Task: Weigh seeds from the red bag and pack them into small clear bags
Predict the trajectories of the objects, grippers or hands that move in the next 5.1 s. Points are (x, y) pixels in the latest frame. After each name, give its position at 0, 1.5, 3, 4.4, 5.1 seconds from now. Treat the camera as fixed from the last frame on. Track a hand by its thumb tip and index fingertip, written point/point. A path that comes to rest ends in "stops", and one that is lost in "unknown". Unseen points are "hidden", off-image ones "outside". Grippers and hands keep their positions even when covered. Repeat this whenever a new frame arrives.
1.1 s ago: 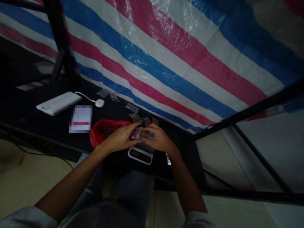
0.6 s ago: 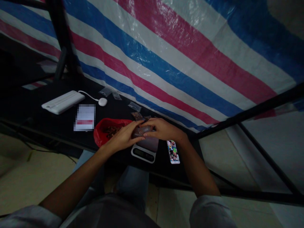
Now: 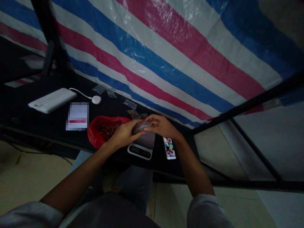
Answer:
small clear bag of seeds: (141, 127) (157, 122) stops
left hand: (144, 132)/(143, 121) (159, 120)/(165, 115) unknown
right hand: (145, 130)/(145, 122) (173, 162)/(174, 158) stops

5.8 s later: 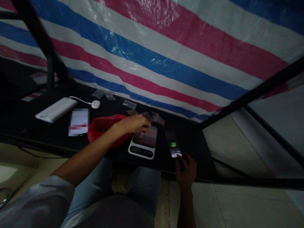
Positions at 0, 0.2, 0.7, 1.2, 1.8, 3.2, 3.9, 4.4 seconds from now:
left hand: (147, 130)/(151, 131) (146, 131)/(150, 132) (130, 128)/(136, 132) (120, 136)/(121, 135) (119, 134)/(120, 134) (111, 130)/(115, 131) (121, 134)/(122, 136) (129, 137)/(125, 128)
right hand: (177, 159)/(178, 155) (176, 159)/(178, 156) (175, 159)/(183, 152) unknown

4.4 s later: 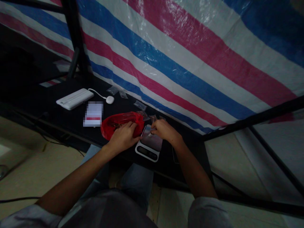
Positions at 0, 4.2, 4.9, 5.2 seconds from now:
left hand: (140, 136)/(136, 127) (121, 130)/(126, 130) (147, 130)/(151, 133) (151, 130)/(153, 132)

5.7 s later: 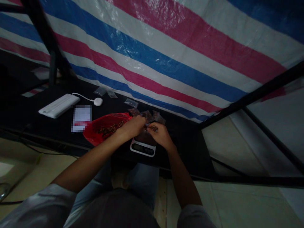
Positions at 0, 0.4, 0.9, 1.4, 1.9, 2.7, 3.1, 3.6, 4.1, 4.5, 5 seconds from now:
small clear zip bag: hidden hidden hidden hidden hidden hidden (165, 113) (140, 128) (131, 135) (133, 134) (132, 131)
pinch of brown seeds: (145, 129) (145, 129) (145, 129) (145, 129) (145, 129) (145, 129) (145, 129) (146, 129) (146, 128) (142, 129) (133, 130)
left hand: (143, 127)/(147, 128) (143, 128)/(149, 126) (142, 121)/(147, 120) (119, 127)/(123, 126) (137, 140)/(138, 140) (147, 127)/(148, 126) (142, 124)/(144, 118) (138, 130)/(141, 127) (136, 139)/(135, 132) (139, 136)/(138, 128) (137, 134)/(137, 124)
right hand: (148, 129)/(146, 128) (149, 128)/(147, 128) (148, 130)/(146, 130) (138, 130)/(137, 132) (148, 127)/(145, 127) (155, 122)/(157, 111) (163, 114)/(166, 106) (147, 127)/(145, 118) (144, 132)/(145, 125) (143, 134)/(139, 128) (139, 130)/(134, 126)

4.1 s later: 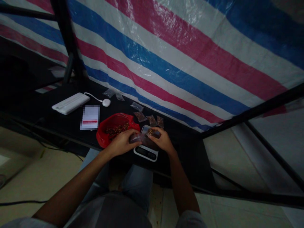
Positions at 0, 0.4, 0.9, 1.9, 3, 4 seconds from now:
small clear zip bag: (136, 138) (139, 136) (139, 134) (142, 137) (142, 143) (175, 120)
pinch of brown seeds: (151, 132) (148, 133) (139, 133) (140, 138) hidden hidden
left hand: (141, 143)/(140, 136) (144, 139)/(144, 131) (143, 137)/(143, 128) (146, 141)/(143, 124) (143, 139)/(144, 142) (108, 128)/(98, 124)
right hand: (148, 136)/(149, 130) (148, 137)/(144, 131) (145, 133)/(141, 129) (148, 138)/(147, 140) (146, 142)/(145, 143) (179, 122)/(178, 123)

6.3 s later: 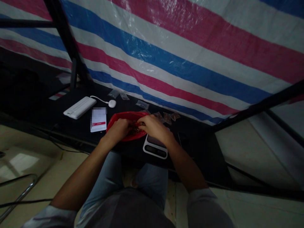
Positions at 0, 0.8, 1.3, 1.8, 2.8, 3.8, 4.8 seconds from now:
pinch of brown seeds: (139, 127) (160, 128) (159, 130) (159, 130) hidden (159, 133) (159, 133)
left hand: (130, 128)/(134, 128) (135, 128)/(138, 124) (134, 128)/(137, 127) (139, 128)/(141, 129) (159, 132)/(163, 135) (157, 128)/(163, 131) (147, 125)/(146, 127)
right hand: (140, 127)/(137, 128) (160, 132)/(157, 132) (159, 132)/(157, 133) (159, 134)/(157, 133) (168, 134)/(166, 133) (166, 133)/(164, 133) (168, 135)/(165, 135)

